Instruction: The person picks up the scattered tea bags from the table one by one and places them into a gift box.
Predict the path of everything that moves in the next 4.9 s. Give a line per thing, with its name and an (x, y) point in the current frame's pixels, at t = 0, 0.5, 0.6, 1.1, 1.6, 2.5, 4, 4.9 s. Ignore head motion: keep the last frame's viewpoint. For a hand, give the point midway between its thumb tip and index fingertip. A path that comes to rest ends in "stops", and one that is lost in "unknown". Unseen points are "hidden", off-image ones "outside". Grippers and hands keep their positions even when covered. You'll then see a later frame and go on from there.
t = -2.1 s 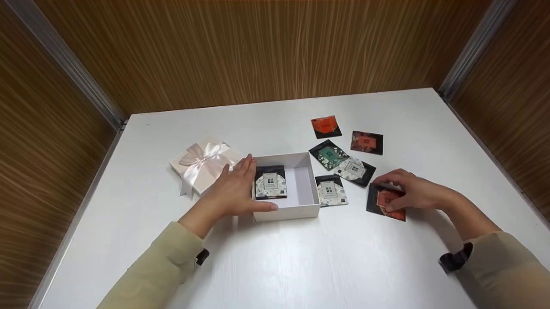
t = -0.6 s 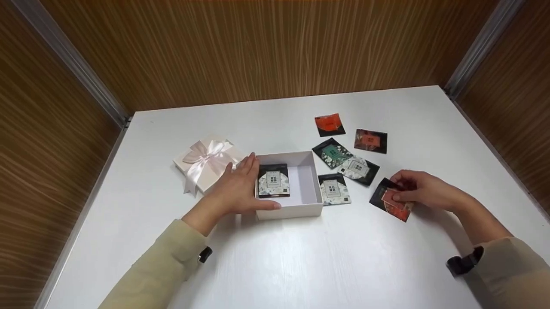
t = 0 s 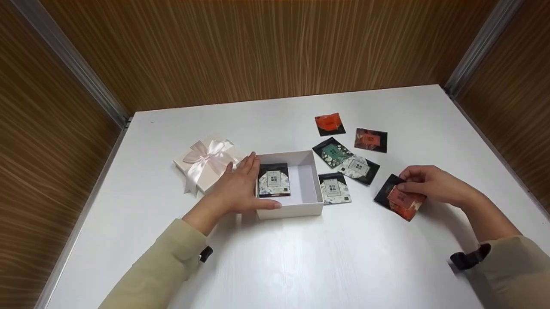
orange-red and black tea bag: (400, 197) (399, 182) (396, 178) (370, 172) (334, 158) (296, 162) (273, 177) (272, 179)
right hand: (403, 184) (404, 166) (401, 165) (374, 161) (344, 153) (304, 158) (280, 171) (279, 172)

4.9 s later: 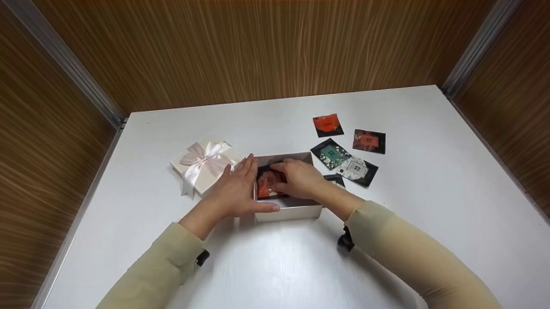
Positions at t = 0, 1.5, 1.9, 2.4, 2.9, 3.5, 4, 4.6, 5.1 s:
dark red and black tea bag: (369, 142) (369, 142) (370, 141) (369, 141) (370, 143) (386, 147) (400, 148) (390, 141) (358, 148)
right hand: (277, 174) (376, 127) (379, 134) (373, 131) (374, 135) (391, 135) (406, 134) (395, 132) (362, 142)

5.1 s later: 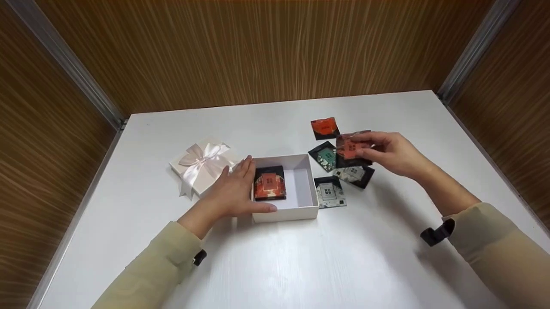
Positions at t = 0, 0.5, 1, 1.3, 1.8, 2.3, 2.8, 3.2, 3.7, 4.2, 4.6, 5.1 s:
dark red and black tea bag: (353, 149) (322, 157) (298, 164) (286, 171) (274, 178) (271, 180) stops
right hand: (358, 144) (329, 152) (303, 159) (289, 165) (278, 170) (273, 173) (271, 176) (272, 175) (275, 173) (283, 165) (319, 137) (353, 148)

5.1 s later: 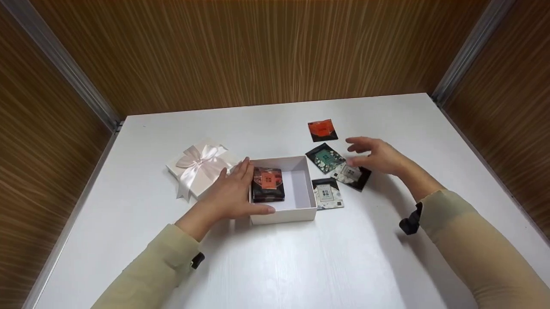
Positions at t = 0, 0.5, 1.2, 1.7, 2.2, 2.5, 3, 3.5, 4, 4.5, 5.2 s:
white and black tea bag: (351, 174) (350, 174) (350, 174) (352, 173) (351, 173) (351, 172) (359, 168) (367, 162) (335, 151) (306, 159) (281, 169)
right hand: (350, 149) (353, 157) (352, 158) (353, 158) (353, 158) (352, 158) (360, 153) (370, 150) (345, 144) (314, 151) (288, 164)

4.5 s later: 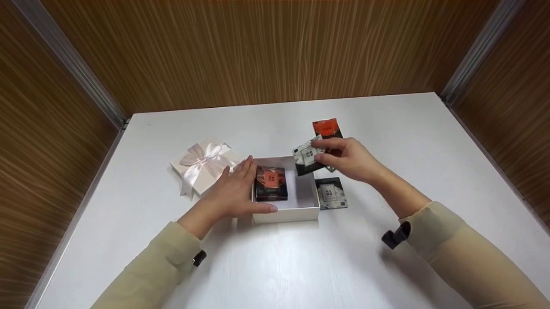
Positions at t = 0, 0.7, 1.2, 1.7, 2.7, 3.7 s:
white and black tea bag: (310, 156) (284, 166) (274, 172) (270, 177) stops
right hand: (319, 149) (291, 162) (281, 168) (276, 175) (280, 175) (331, 134)

